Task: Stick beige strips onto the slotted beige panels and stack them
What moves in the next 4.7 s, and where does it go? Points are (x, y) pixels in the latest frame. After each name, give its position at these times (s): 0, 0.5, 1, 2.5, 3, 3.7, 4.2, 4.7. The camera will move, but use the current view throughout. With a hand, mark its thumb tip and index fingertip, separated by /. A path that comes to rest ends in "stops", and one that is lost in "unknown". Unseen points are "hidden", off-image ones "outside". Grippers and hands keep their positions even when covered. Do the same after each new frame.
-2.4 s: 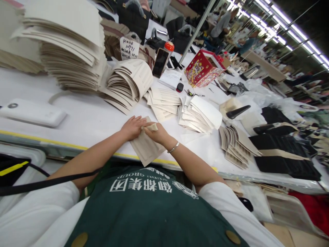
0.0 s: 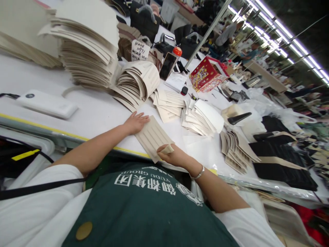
slotted beige panel: (153, 139) (153, 137) (155, 137) (153, 134) (267, 139) (249, 144) stops
flat cream creasing stick: (167, 150) (172, 159) (182, 140) (186, 140) (189, 139) (192, 138) (181, 129) (187, 127)
slotted beige panel: (169, 99) (169, 99) (169, 99) (169, 99) (169, 99) (169, 99) (171, 94) (184, 80)
left hand: (143, 123)/(150, 120) (144, 122)/(149, 119) (144, 126)/(149, 122) (144, 131)/(148, 121) (145, 129)/(146, 118) (155, 104)/(160, 99) (165, 99)/(163, 97) (174, 74)/(171, 71)
right hand: (159, 153)/(156, 155) (164, 160)/(162, 163) (174, 141)/(172, 145) (173, 141)/(173, 145) (265, 150)/(268, 152) (190, 142)/(188, 140) (179, 136)/(177, 131) (182, 131)/(183, 129)

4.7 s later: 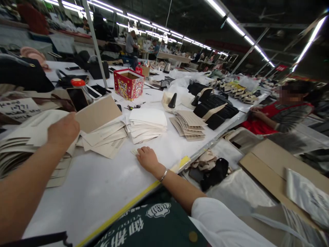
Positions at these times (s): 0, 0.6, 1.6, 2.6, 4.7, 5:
flat cream creasing stick: (135, 152) (143, 164) stops
slotted beige panel: (98, 115) hidden (112, 190) (130, 195) stops
beige sheet with white backing: (148, 116) (147, 117) (145, 118) (121, 171) (106, 182) (107, 186)
translucent release paper: hidden hidden hidden hidden (175, 152) (170, 165)
right hand: (137, 155)/(138, 152) (150, 127)/(150, 125) (143, 124)/(141, 125) (108, 200)/(109, 199) (190, 137)/(189, 136) (169, 154)/(168, 143)

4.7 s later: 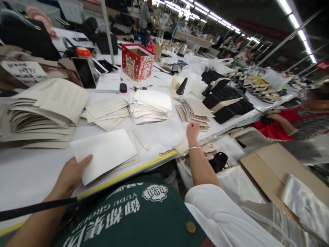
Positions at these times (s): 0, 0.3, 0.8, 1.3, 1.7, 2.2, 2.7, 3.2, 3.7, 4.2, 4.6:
beige sheet with white backing: (104, 153) (105, 156) (102, 162) (106, 154) (107, 152) (113, 152) (112, 151) stops
left hand: (94, 156)/(93, 153) (93, 156)/(86, 148) (86, 168)/(80, 150) (86, 162)/(87, 159) (96, 164)/(92, 157) (103, 164)/(99, 159) (102, 161)/(97, 158) stops
right hand: (192, 126)/(191, 124) (167, 137)/(168, 126) (126, 153)/(122, 149) (128, 136)/(124, 147) (127, 156)/(129, 155) (136, 156)/(138, 155) (137, 153)/(138, 151) (136, 150)/(136, 149) stops

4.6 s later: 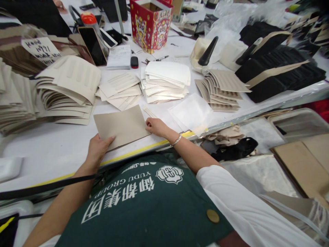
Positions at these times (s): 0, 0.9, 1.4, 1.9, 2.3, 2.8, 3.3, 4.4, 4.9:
left hand: (115, 137)/(110, 133) (115, 137)/(110, 134) (112, 144)/(109, 139) (110, 147)/(109, 143) (110, 148)/(108, 145) (109, 148)/(107, 135) (137, 144)/(143, 139) (141, 142)/(144, 139) (142, 143)/(147, 138)
right hand: (148, 128)/(147, 127) (148, 128)/(147, 127) (148, 129)/(147, 128) (148, 130)/(147, 129) (148, 130)/(147, 129) (148, 130)/(147, 129) (148, 129)/(146, 127) (143, 132)/(146, 134) (145, 131)/(147, 133)

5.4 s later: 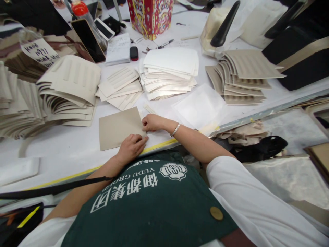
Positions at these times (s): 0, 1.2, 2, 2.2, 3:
left hand: (144, 144)/(147, 137) (143, 137)/(144, 136) (143, 134)/(141, 134) stops
right hand: (146, 130)/(146, 130) (144, 123)/(144, 124) (143, 112)/(141, 113) (143, 111)/(141, 112) (141, 114)/(140, 113)

